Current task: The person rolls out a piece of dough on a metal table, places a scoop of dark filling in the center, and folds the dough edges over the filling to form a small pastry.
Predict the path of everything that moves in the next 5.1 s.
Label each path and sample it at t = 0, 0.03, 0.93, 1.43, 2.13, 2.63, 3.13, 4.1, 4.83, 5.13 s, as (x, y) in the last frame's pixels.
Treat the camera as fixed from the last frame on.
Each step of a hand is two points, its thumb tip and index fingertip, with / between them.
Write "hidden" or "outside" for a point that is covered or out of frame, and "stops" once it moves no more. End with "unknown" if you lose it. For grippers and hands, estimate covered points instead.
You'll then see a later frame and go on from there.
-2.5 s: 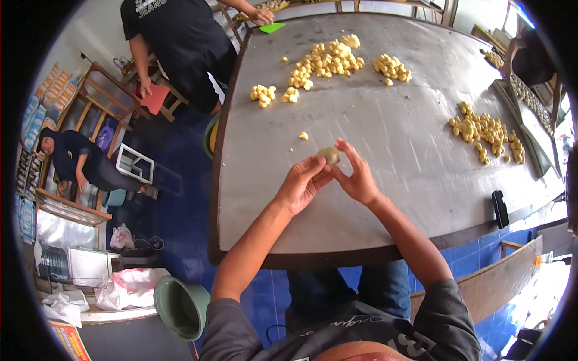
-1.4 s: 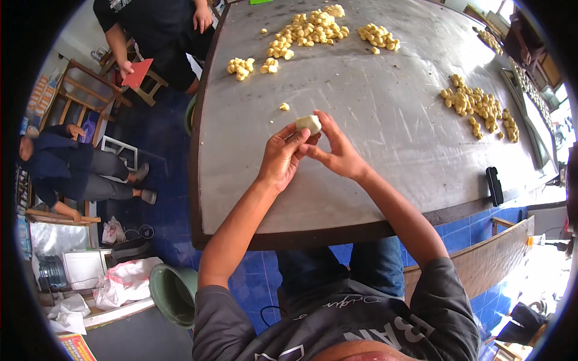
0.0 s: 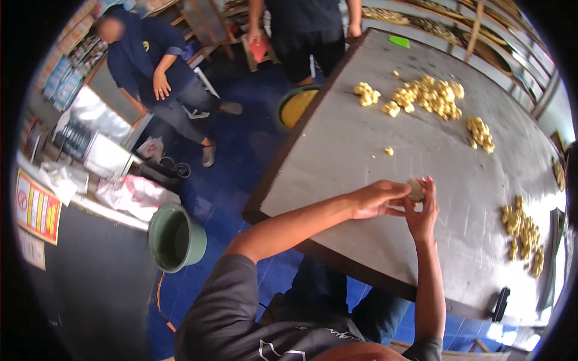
round filled pastry: (415, 190) (416, 190) (414, 198) (414, 198) (410, 203) (410, 200) (405, 205) stops
left hand: (407, 185)/(418, 192) (408, 185)/(419, 193) (412, 202)/(414, 204) (409, 200)/(414, 202) (405, 207)/(411, 205) (407, 206)/(411, 204) (402, 207)/(409, 204) (407, 202)/(413, 199) (403, 210)/(407, 207) (406, 206)/(412, 203)
right hand: (403, 197)/(423, 174) (404, 198)/(424, 174) (402, 198)/(414, 179) (401, 204)/(410, 185) (399, 205)/(404, 186) (399, 202)/(408, 187) (397, 207)/(403, 186) (393, 204)/(411, 176) (387, 213)/(400, 183) (392, 209)/(403, 180)

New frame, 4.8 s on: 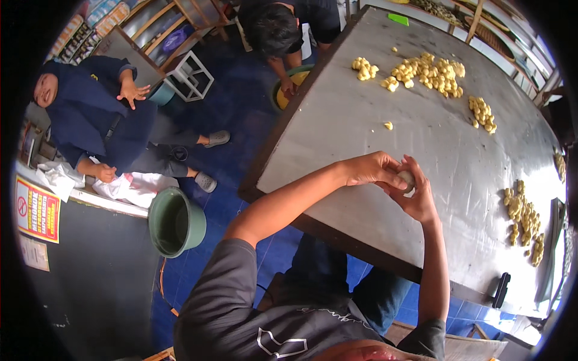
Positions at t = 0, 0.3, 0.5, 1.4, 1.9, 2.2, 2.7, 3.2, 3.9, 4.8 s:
right hand: (390, 189)/(403, 159) (394, 186)/(406, 156) (401, 182)/(413, 156) (396, 185)/(403, 165) (399, 182)/(402, 165) (397, 181)/(404, 164) (394, 182)/(411, 152) (390, 182)/(404, 158) (386, 191)/(393, 166) (390, 184)/(403, 162)

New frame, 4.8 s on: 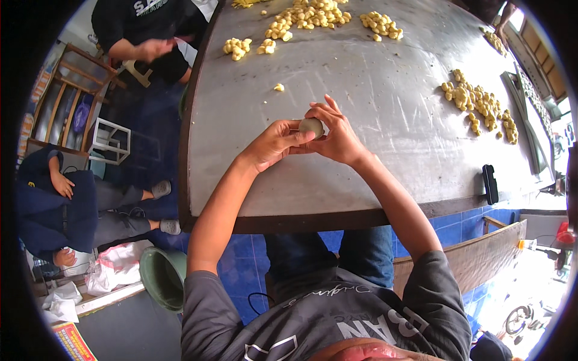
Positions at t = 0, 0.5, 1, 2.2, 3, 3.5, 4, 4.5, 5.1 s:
round filled pastry: (311, 128) (308, 131) (310, 130) (461, 94) (520, 164) (541, 127) (528, 114) hidden hidden
left hand: (312, 134)/(320, 134) (311, 132)/(322, 129) (311, 131)/(321, 127) (299, 127)/(297, 109) (323, 209)/(322, 191) (328, 186)/(316, 159) (336, 199)/(316, 172) (322, 206)/(284, 179) (324, 200)/(286, 174)
right hand: (301, 145)/(302, 116) (300, 147)/(298, 119) (301, 146)/(299, 119) (474, 92)/(469, 87) (527, 167)/(527, 162) (537, 119)/(540, 120) (547, 139)/(547, 140) (423, 180)/(432, 165) (424, 179)/(431, 166)

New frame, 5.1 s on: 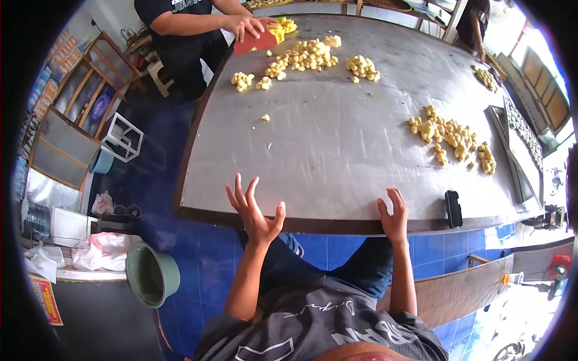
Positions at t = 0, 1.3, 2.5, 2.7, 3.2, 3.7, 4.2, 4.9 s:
small dough scrap: (266, 117) (266, 117) (267, 117) (266, 118) (275, 105) stops
pale dough piece for wrapper: hidden hidden hidden hidden (265, 82) (262, 101) (256, 141) (257, 142)
left hand: (282, 203)/(255, 178) (282, 199)/(259, 178) (270, 122)/(266, 115) (266, 120)/(265, 116) (270, 88)/(269, 85) (258, 102)/(260, 100) (267, 105)/(252, 85) (271, 108)/(252, 86)
right hand: (380, 201)/(387, 189) (378, 205)/(381, 197) (350, 134)/(349, 128) (344, 136)/(342, 130) (312, 182)/(309, 176) (325, 163)/(323, 159) (327, 160)/(325, 154) (335, 153)/(332, 144)

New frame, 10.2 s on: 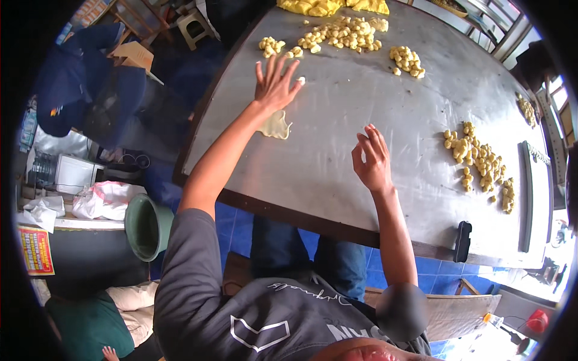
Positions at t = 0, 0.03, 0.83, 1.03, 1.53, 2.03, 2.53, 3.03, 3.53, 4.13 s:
left hand: (300, 82)/(295, 62) (297, 78)/(290, 58) (265, 92)/(254, 73) (267, 93)/(257, 75) (267, 87)/(253, 71) (270, 91)/(259, 73) (277, 99)/(268, 80) (290, 111)/(284, 91) (297, 107)/(285, 82) (304, 105)/(286, 76)

